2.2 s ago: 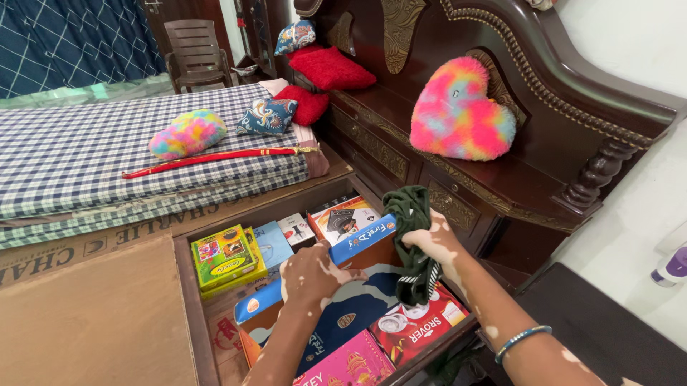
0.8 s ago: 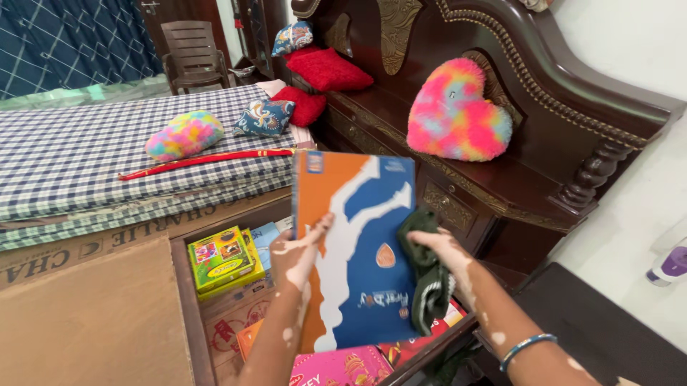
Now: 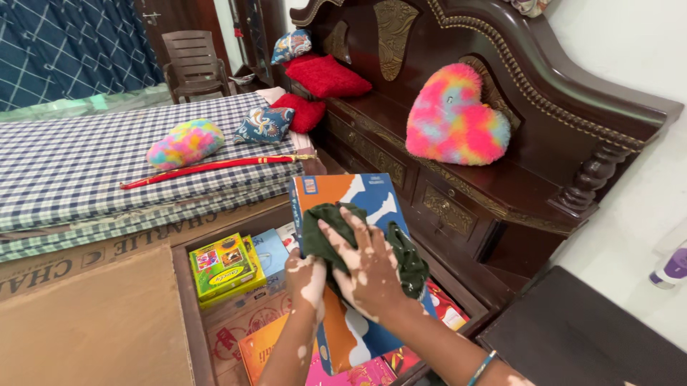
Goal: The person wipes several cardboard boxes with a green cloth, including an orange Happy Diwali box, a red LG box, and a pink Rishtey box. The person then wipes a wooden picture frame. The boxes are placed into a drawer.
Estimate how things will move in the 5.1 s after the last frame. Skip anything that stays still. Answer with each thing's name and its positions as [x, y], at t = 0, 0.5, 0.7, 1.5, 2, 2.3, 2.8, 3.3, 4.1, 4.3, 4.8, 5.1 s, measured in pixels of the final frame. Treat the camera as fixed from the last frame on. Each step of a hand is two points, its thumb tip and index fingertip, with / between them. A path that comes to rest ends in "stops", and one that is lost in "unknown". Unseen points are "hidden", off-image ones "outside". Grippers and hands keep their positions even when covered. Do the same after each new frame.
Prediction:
blue and orange First Day box: [360, 270] [372, 279] [369, 278] [344, 268] [372, 278] [364, 264] [358, 213] [366, 263] [315, 251] [285, 238] [296, 222] [279, 242]
dark green cloth: [360, 244] [419, 234] [407, 238] [421, 271] [439, 247] [454, 288] [422, 266] [410, 260] [391, 256] [370, 281] [359, 248] [361, 268]
left hand: [320, 240]/[321, 247] [323, 228]/[329, 254] [324, 228]/[323, 246] [271, 228]/[292, 239] [303, 237]/[319, 248] [288, 234]/[307, 241] [355, 213]/[345, 229] [334, 238]/[342, 250] [274, 233]/[277, 236] [261, 219]/[263, 220] [303, 257]/[289, 222] [307, 277]/[298, 230]
right hand: [339, 271]/[323, 225] [409, 214]/[415, 182] [384, 235]/[388, 198] [401, 236]/[397, 235] [410, 228]/[415, 228] [416, 255]/[410, 253] [379, 263]/[403, 231] [385, 237]/[405, 214] [375, 225]/[398, 214] [358, 250]/[377, 236] [370, 182]/[350, 193] [328, 216]/[328, 224]

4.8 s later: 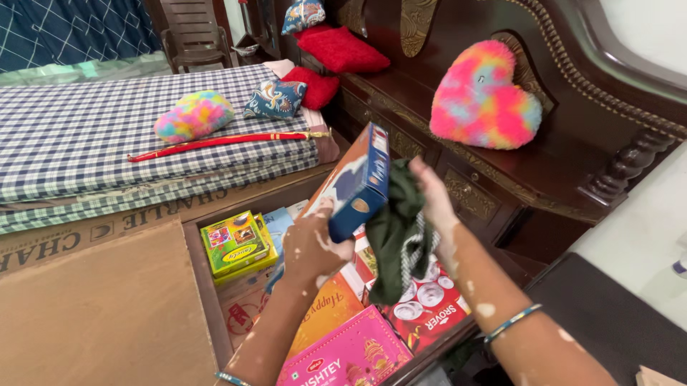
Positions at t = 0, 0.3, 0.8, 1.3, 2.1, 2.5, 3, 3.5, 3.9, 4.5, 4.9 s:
blue and orange First Day box: [338, 202] [317, 222] [334, 211] [310, 226] [320, 307] [329, 316] [330, 318] [323, 305] [325, 296] stops
dark green cloth: [399, 228] [406, 248] [402, 245] [378, 216] [335, 276] [341, 280] [343, 285] [337, 279] [330, 275] [357, 255] [432, 232]
left hand: [346, 237]/[327, 201] [343, 257]/[332, 210] [313, 233]/[261, 211] [259, 240]/[263, 245] [286, 317]/[284, 325] [297, 331]/[284, 341] [298, 332]/[285, 343] [295, 312]/[278, 309] [302, 279]/[297, 276] [289, 233]/[303, 226] [348, 177]/[365, 174]
right hand: [414, 161]/[389, 172] [372, 195]/[367, 204] [390, 204]/[384, 210] [356, 206]/[358, 209] [335, 286]/[327, 268] [341, 285]/[335, 273] [345, 285]/[337, 277] [339, 283]/[334, 271] [324, 280]/[328, 269] [347, 261]/[348, 243] [417, 239]/[426, 212]

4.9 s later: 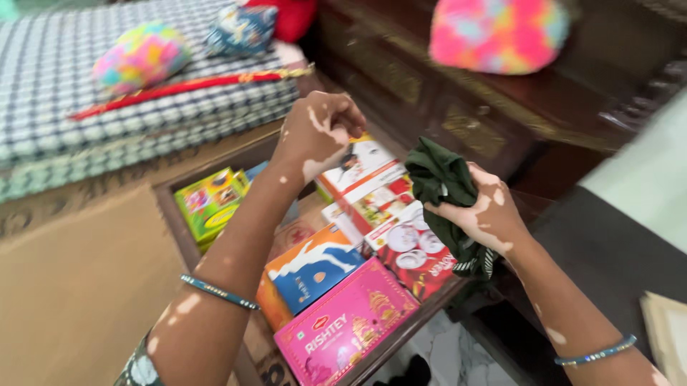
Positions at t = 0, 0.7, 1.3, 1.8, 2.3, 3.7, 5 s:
dark green cloth: [449, 195] outside outside outside outside outside outside
wooden picture frame: [668, 339] [668, 339] [685, 354] [676, 363] outside [684, 212] outside
left hand: [335, 128]/[360, 123] [609, 201]/[630, 209] [638, 336]/[621, 327] [642, 340]/[627, 338] outside outside/[645, 168] [684, 120]/[649, 117]
right hand: [430, 206]/[440, 169] [683, 288]/outside outside outside outside outside outside

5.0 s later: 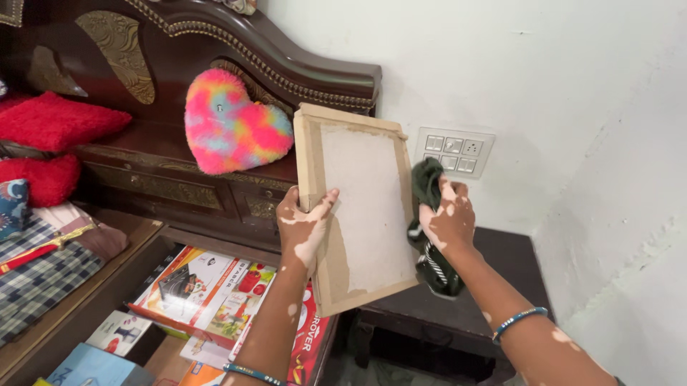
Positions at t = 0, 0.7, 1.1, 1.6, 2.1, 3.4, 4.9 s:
dark green cloth: [432, 225] [436, 232] [473, 197] [406, 194] [413, 168] [454, 231] [411, 238]
wooden picture frame: [357, 209] [368, 188] [385, 196] [410, 227] [408, 247] [351, 157] [348, 140]
left hand: [335, 191]/[323, 193] [344, 167]/[338, 174] [355, 173]/[348, 181] [377, 199]/[375, 192] [386, 210]/[378, 208] [312, 142]/[308, 147] [328, 165]/[288, 160]
right hand: [423, 206]/[440, 173] [430, 246]/[429, 216] [470, 178]/[481, 152] [399, 208]/[398, 161] [398, 152]/[407, 138] [453, 180]/[437, 185] [420, 178]/[414, 179]

